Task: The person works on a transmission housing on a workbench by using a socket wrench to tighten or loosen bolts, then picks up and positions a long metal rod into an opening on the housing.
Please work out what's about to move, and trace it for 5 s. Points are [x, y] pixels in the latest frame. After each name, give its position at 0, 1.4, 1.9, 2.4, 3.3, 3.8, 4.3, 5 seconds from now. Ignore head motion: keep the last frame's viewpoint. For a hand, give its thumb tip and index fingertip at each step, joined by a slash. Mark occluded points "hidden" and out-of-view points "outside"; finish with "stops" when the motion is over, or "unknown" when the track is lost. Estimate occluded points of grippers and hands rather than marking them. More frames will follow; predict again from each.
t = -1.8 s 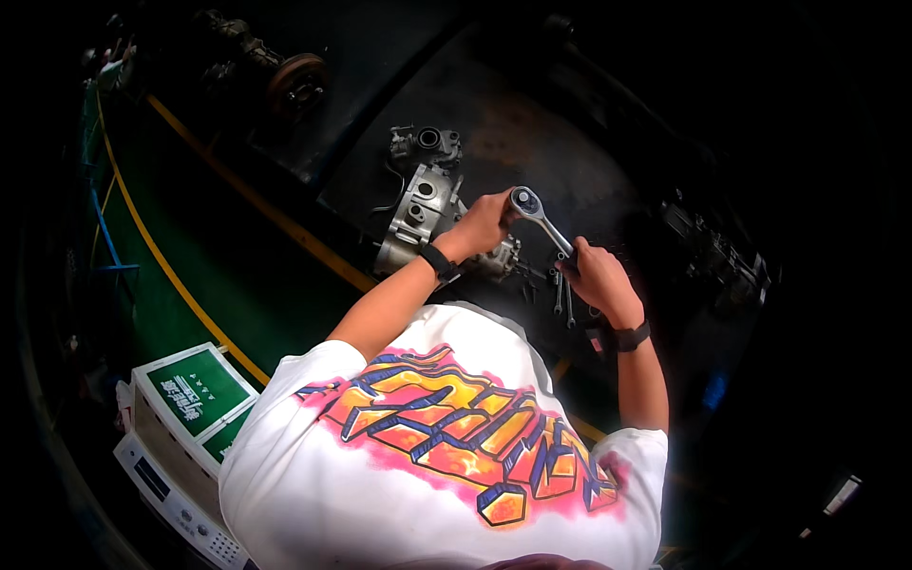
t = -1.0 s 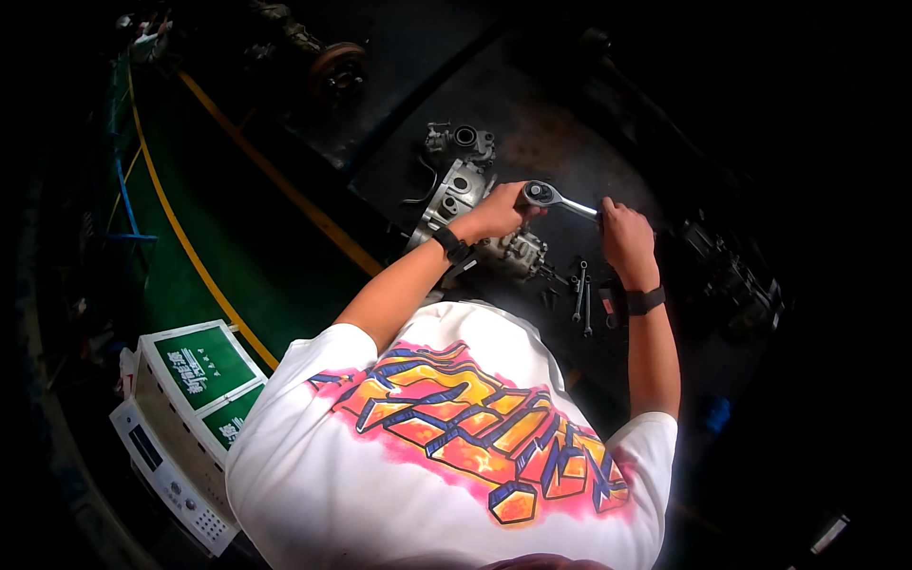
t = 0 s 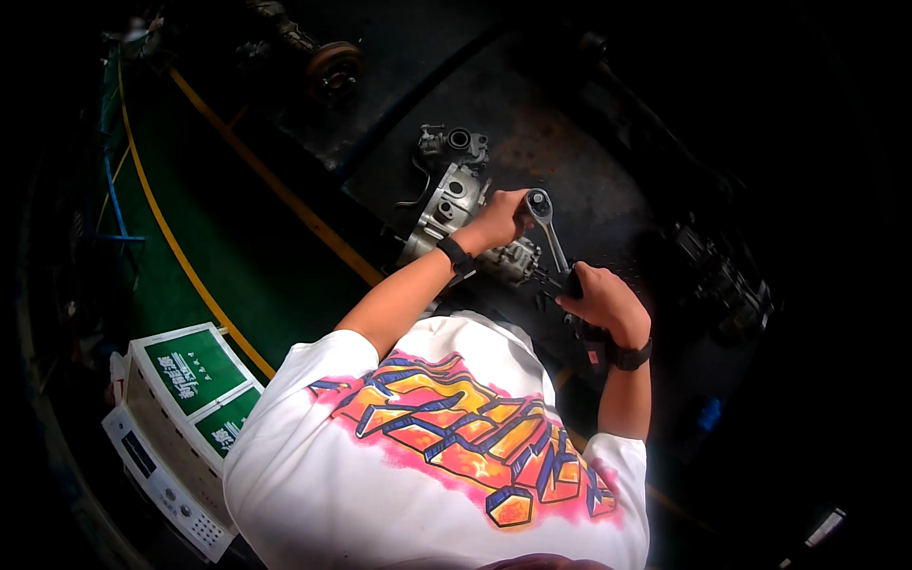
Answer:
ratchet socket wrench with extension bar: [553, 242] [602, 241] [607, 333] [587, 339] [608, 314] [581, 285] [610, 276] [574, 191]
left hand: [529, 219]/[536, 209] [516, 227]/[521, 217] [506, 231]/[505, 228] [499, 233]/[492, 229] [515, 209]/[510, 212] [405, 230]/[409, 235] [424, 251]/[421, 250] [440, 252]/[432, 247]
right hand: [564, 302]/[581, 285] [614, 293]/[623, 278] [594, 371]/[608, 366] [578, 377]/[591, 373] [595, 359]/[610, 342] [586, 334]/[593, 313] [601, 319]/[611, 290] [572, 240]/[583, 223]

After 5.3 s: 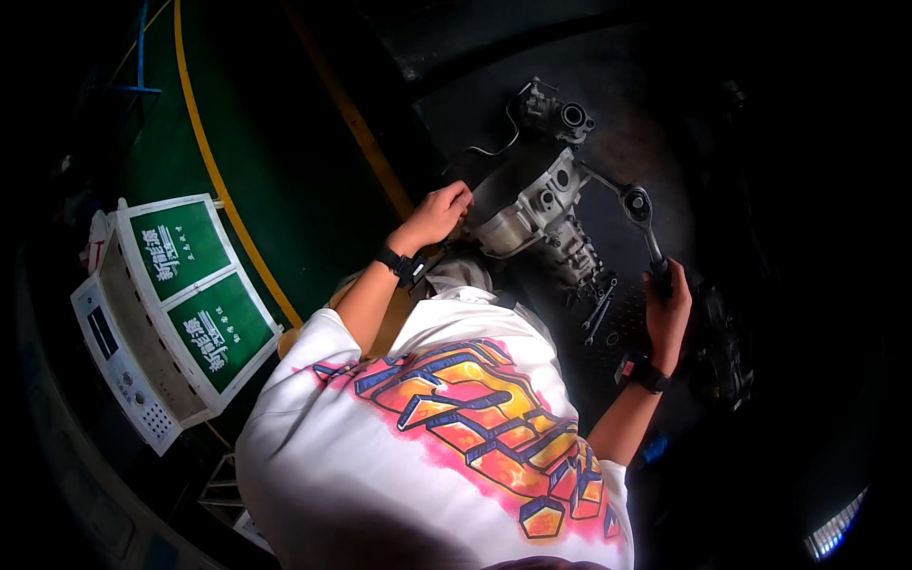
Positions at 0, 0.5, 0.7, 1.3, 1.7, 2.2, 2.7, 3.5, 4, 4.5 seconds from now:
ratchet socket wrench with extension bar: [650, 239] [669, 236] [699, 264] [648, 336] [617, 330] [599, 317] [600, 302] stops
left hand: [477, 209]/[470, 206] [473, 241]/[463, 229] [471, 239]/[463, 227] [451, 231]/[447, 223] [406, 231]/[403, 231] [350, 234]/[351, 236] [322, 161]/[325, 164] [227, 172]/[232, 175] [204, 197]/[210, 208] [208, 108]/[212, 113]
right hand: [647, 280]/[664, 264] [650, 284]/[663, 269] [663, 299]/[673, 290] [619, 350]/[620, 349] [596, 335]/[589, 340] [565, 326]/[578, 322] [636, 283]/[646, 274] outside outside outside

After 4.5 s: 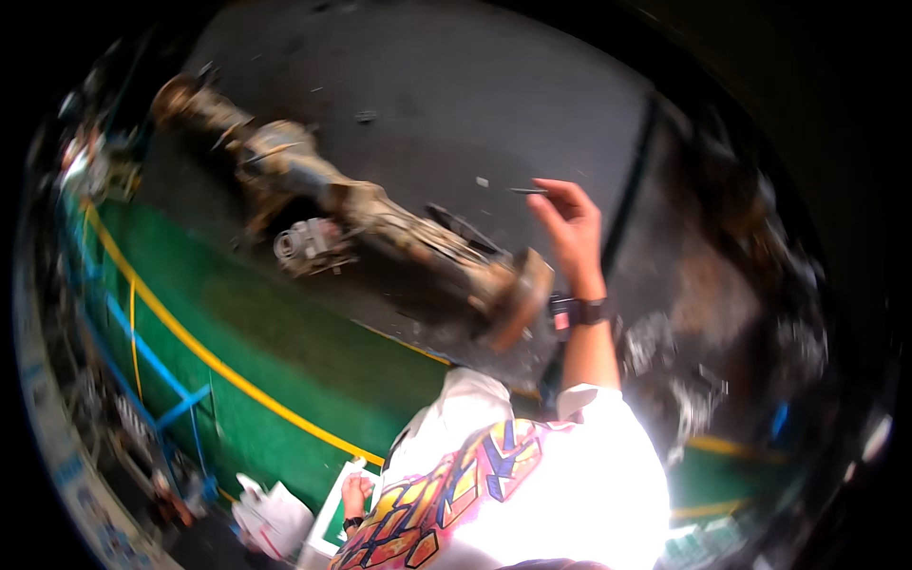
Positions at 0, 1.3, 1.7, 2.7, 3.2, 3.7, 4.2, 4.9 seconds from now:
small dark bolt: [527, 190] [632, 445] hidden hidden [631, 478] [657, 465] [686, 433] [680, 436]
left hand: [353, 472]/[357, 471] [331, 475]/[333, 475] [338, 501]/[339, 500] [405, 467]/[408, 463] [439, 435]/[441, 434] [539, 446]/[518, 444] [568, 451]/[548, 452] [576, 440]/[565, 442]
right hand: [524, 198]/[527, 184] [638, 441]/[646, 439] [633, 444]/[638, 442] [614, 444]/[619, 443] [636, 475]/[640, 472] [661, 463]/[661, 460] [688, 432]/[689, 428] [684, 434]/[684, 430]

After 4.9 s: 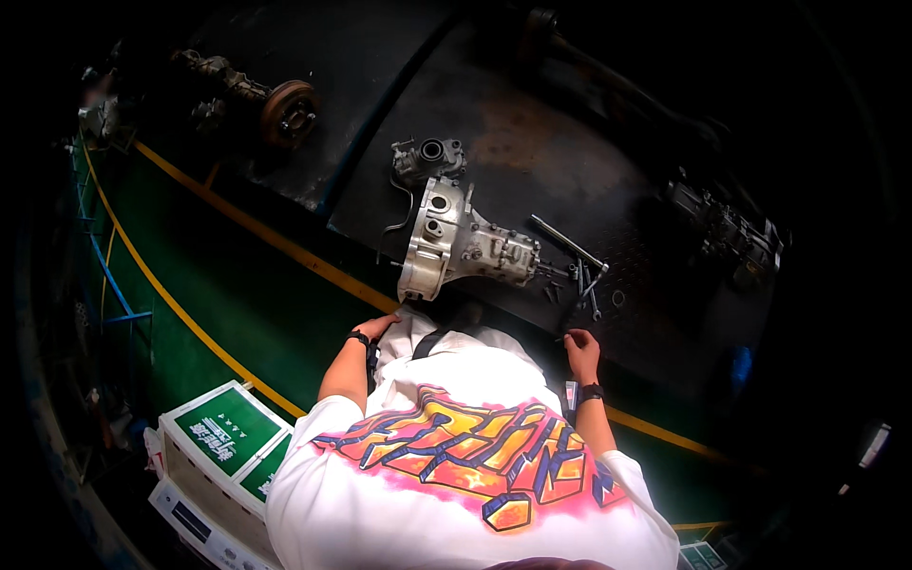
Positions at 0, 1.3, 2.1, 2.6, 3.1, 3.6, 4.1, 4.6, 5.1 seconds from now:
small dark bolt: [560, 338] [531, 345] [543, 297] [541, 295] [541, 295] [549, 290] [526, 254] hidden hidden
left hand: [401, 318]/[398, 330] [393, 308]/[389, 316] [349, 312]/[350, 314] [357, 345]/[357, 345] [359, 326]/[361, 325] [350, 350]/[354, 350] [348, 337]/[351, 335] [352, 416]/[353, 415] [271, 456]/[262, 452]
right hand: [567, 336]/[569, 332] [540, 345]/[544, 343] [546, 299]/[543, 301] [541, 300]/[542, 299] [542, 301]/[543, 300] [559, 287]/[560, 285] [527, 256]/[528, 252] [519, 406]/[519, 407] [489, 490]/[497, 489]

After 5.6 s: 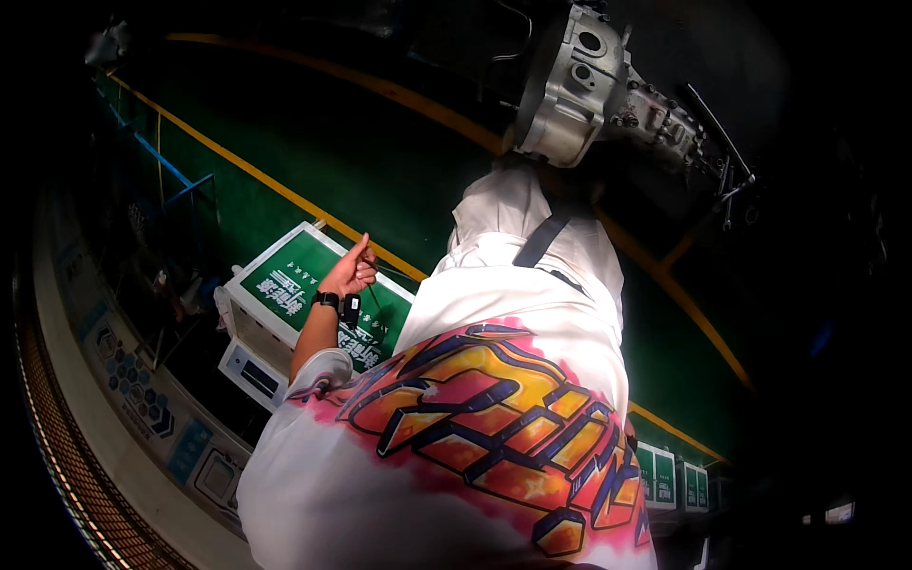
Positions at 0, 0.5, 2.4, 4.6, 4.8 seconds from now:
left hand: [364, 239]/[368, 260] [294, 351]/[283, 338] [473, 221]/[473, 218] [478, 229]/[469, 229] [483, 230]/[474, 230]
right hand: [603, 406]/[611, 401] [608, 429]/[610, 423] [554, 282]/[557, 271] [612, 259]/[615, 261] [613, 265]/[614, 268]

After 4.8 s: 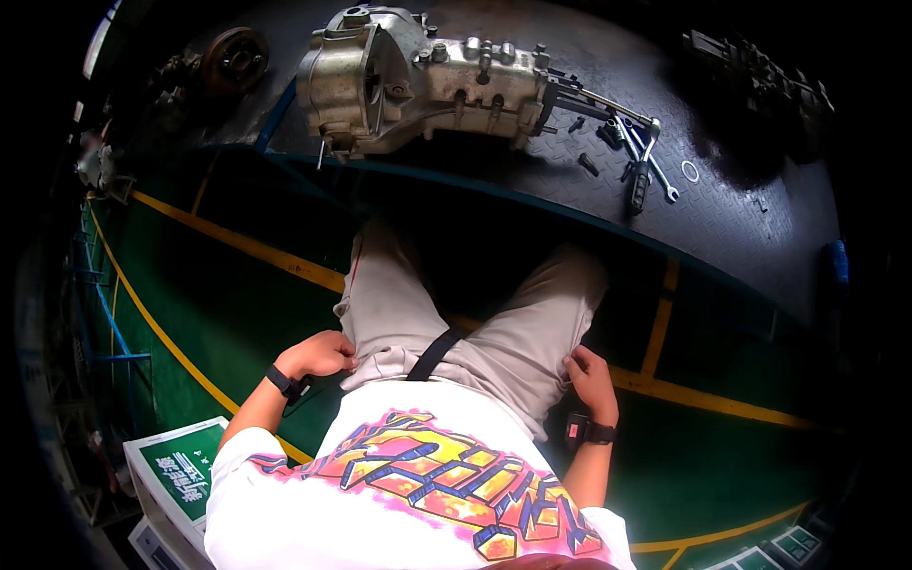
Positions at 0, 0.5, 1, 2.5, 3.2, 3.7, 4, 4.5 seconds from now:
left hand: [357, 362]/[347, 367] [333, 312]/[332, 309] [235, 119]/[248, 110] [187, 46]/[214, 35] outside [234, 27]/[263, 29] outside [392, 152]/[423, 107]
right hand: [567, 361]/[572, 366] [573, 340]/[575, 337] [653, 362]/[648, 285] [307, 413]/[310, 403] [254, 478]/[272, 483] [292, 386]/[315, 406] [377, 322]/[381, 333] [439, 322]/[440, 321]

